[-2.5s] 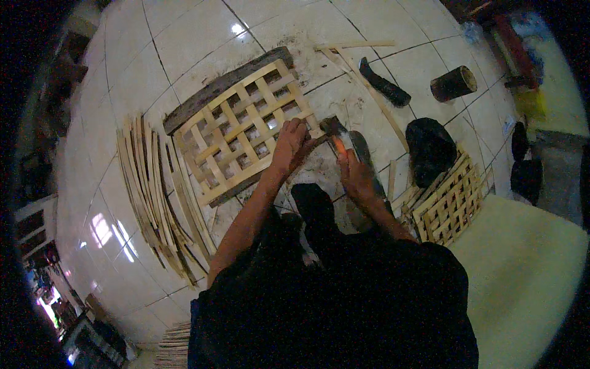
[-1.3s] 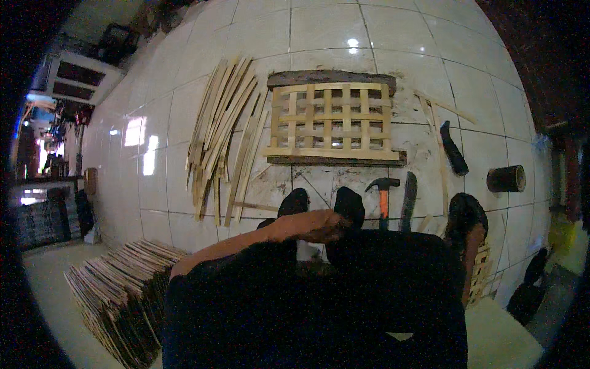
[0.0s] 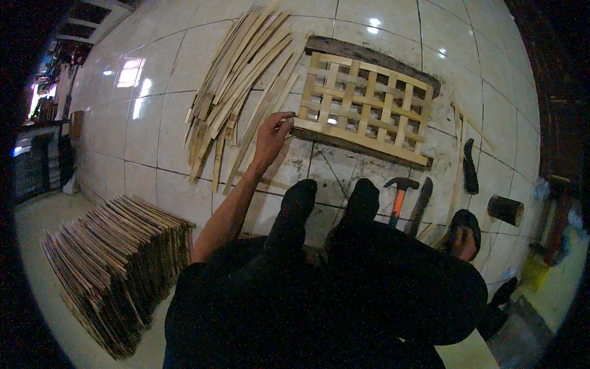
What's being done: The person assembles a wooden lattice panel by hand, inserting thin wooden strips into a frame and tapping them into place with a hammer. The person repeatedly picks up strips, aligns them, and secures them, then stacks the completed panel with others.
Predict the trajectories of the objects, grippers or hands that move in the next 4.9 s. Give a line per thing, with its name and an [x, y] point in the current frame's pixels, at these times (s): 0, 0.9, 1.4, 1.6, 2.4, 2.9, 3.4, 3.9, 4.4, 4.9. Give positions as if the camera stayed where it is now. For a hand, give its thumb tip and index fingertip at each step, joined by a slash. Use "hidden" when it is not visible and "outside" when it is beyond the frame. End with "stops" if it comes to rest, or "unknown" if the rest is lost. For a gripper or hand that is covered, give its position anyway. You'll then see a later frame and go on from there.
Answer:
claw hammer with orange handle: [398, 199] [398, 199] [398, 199] [398, 199] [398, 199] [398, 199] [398, 199] [401, 195] [329, 140] [326, 136]
left hand: [291, 124]/[292, 116] [298, 132]/[297, 117] [297, 134]/[297, 121] [297, 135]/[297, 121] [294, 130]/[294, 121] [301, 132]/[300, 125] stops
right hand: [457, 227]/[460, 225] [344, 177]/[341, 173] [338, 169]/[337, 162] [332, 160]/[330, 153] [308, 128]/[309, 124] [309, 129]/[309, 127] [326, 135]/[323, 125] [397, 205]/[406, 200] [334, 154]/[335, 145] [328, 147]/[332, 143]

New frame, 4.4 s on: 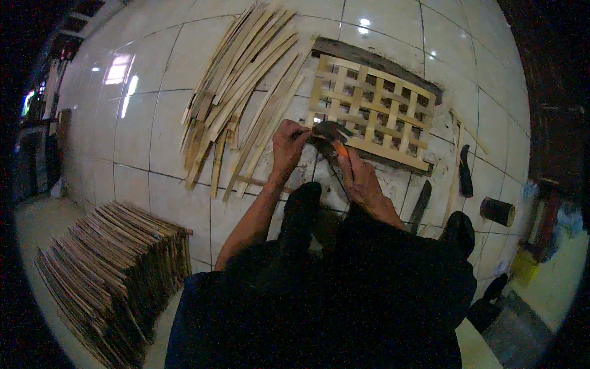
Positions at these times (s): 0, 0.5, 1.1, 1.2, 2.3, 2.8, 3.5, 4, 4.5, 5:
claw hammer with orange handle: [339, 147] [336, 142] [333, 142] [334, 140] [348, 144] [346, 159] [385, 184] [385, 184] [384, 184] [389, 193]
left hand: [310, 134]/[307, 133] [310, 134]/[306, 133] [303, 126]/[298, 113] [304, 127]/[301, 115] [302, 125]/[301, 114] [300, 125]/[297, 114] [293, 140]/[287, 129] [326, 175]/[333, 162] [324, 166]/[326, 160] [359, 147]/[359, 143]
right hand: [343, 160]/[343, 150] [337, 153]/[340, 149] [335, 156]/[339, 144] [338, 154]/[341, 144] [335, 152]/[338, 140] [352, 169]/[355, 157] [349, 189]/[349, 176] [337, 183]/[338, 170] [365, 183]/[376, 176] [380, 202]/[385, 199]

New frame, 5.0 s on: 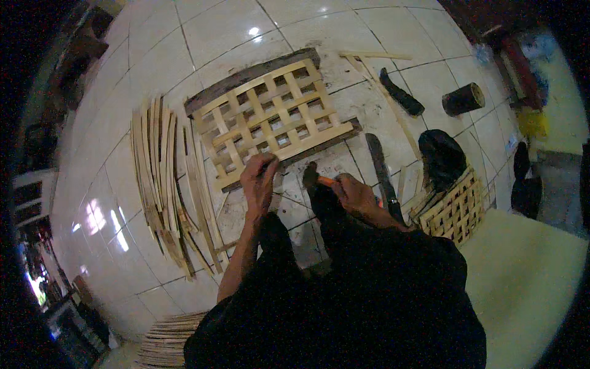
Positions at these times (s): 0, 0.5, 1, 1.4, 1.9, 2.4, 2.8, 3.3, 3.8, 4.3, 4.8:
claw hammer with orange handle: [324, 181] [356, 174] [336, 164] [324, 157] [329, 157] [327, 159] [317, 152] [336, 153] [339, 155] [329, 160] [328, 164]
left hand: [274, 163]/[272, 159] [296, 150]/[294, 145] [298, 152]/[295, 146] [297, 152]/[294, 145] [283, 143]/[272, 121] [284, 142]/[273, 120] [283, 144]/[273, 122] [273, 166]/[264, 152] [288, 195]/[284, 189] [285, 196]/[283, 188] [273, 193]/[272, 191]
right hand: [331, 189]/[335, 183] [358, 185]/[356, 181] [338, 175]/[339, 168] [327, 167]/[327, 158] [331, 172]/[332, 164] [326, 167]/[329, 163] [324, 164]/[324, 154] [335, 166]/[336, 156] [340, 168]/[345, 170] [333, 172]/[337, 175] [329, 176]/[334, 175]

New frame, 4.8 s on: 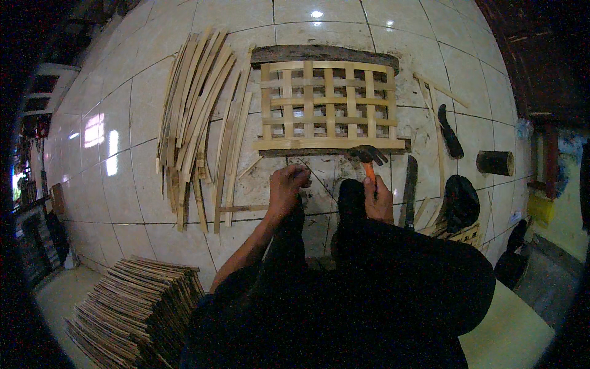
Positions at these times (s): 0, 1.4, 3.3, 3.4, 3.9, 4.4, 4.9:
claw hammer with orange handle: [369, 168] [317, 155] [455, 221] [449, 217] [428, 195] stops
machete: [409, 189] [409, 189] [409, 189] [409, 189] [410, 192] [417, 180] [387, 178]
left hand: [307, 174]/[305, 171] [309, 147]/[308, 140] [325, 149]/[329, 133] [324, 141]/[331, 128] [340, 137]/[343, 118] [343, 134]/[348, 112] [345, 135]/[348, 114]
right hand: [367, 179]/[369, 180] [337, 167]/[340, 161] [381, 205]/[386, 199] [382, 202]/[387, 195] [394, 214]/[399, 214] [399, 210]/[406, 205] [374, 207]/[375, 205]

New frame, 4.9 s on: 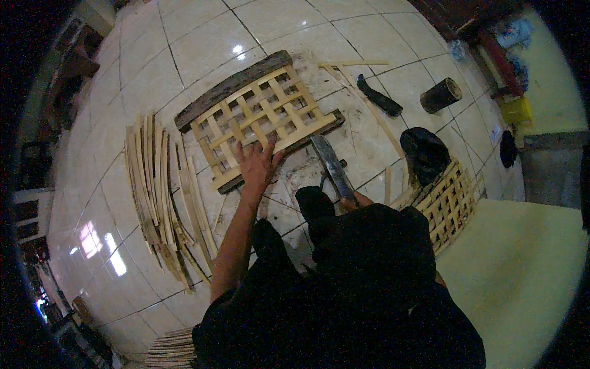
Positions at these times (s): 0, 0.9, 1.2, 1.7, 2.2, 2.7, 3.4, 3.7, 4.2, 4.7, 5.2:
machete: [334, 170] [333, 168] [333, 167] [329, 168] [327, 169] [324, 167] [328, 165] [324, 162] [328, 161] [327, 166] [316, 179]
left hand: [280, 153]/[273, 134] [277, 151]/[270, 137] [281, 154]/[273, 138] [284, 156]/[275, 139] [282, 155]/[273, 139] [278, 152]/[270, 137] [280, 153]/[271, 136] [281, 151]/[272, 137] [282, 154]/[272, 138] [282, 153]/[275, 135] [264, 166]/[257, 143]
right hand: [341, 200]/[344, 198] [342, 196]/[348, 195] [342, 199]/[347, 197] [337, 197]/[339, 205] [337, 196]/[336, 205] [332, 191]/[331, 197] [339, 189]/[338, 202] [334, 186]/[333, 198] [337, 188]/[335, 199] [342, 190]/[338, 203] [340, 206]/[341, 215]

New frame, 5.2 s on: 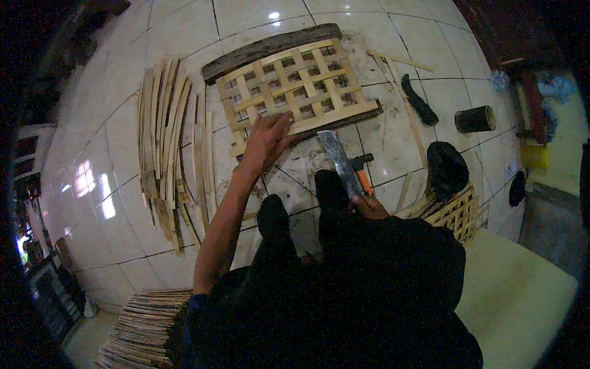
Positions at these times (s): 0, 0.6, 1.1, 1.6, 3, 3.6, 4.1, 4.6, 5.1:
woven bamboo lattice panel: [290, 92] [290, 94] [289, 92] [241, 65] [232, 93] [287, 106] [295, 115] stops
claw hammer with orange handle: [363, 178] [363, 178] [363, 178] [363, 178] [363, 178] [363, 178] [363, 178] [391, 175] [313, 53]
machete: [341, 166] [334, 161] [325, 159] [399, 146] hidden [406, 125] stops
dark curved wooden plank: [270, 46] [270, 46] [270, 46] [270, 46] [275, 53] [289, 89] stops
left hand: [290, 139]/[289, 114] [276, 141]/[267, 124] [271, 140]/[266, 124] [172, 83]/[166, 75] [149, 100]/[155, 108] [222, 88]/[224, 95] [241, 93]/[238, 80] [298, 98]/[285, 71] [291, 100]/[280, 72]
right hand: [356, 199]/[353, 207] [342, 197]/[357, 176] [342, 201]/[349, 186] [401, 184]/[410, 167] [283, 50]/[278, 32] [353, 106]/[357, 89] [388, 200]/[396, 190] [383, 203]/[391, 196] [337, 77]/[344, 75]

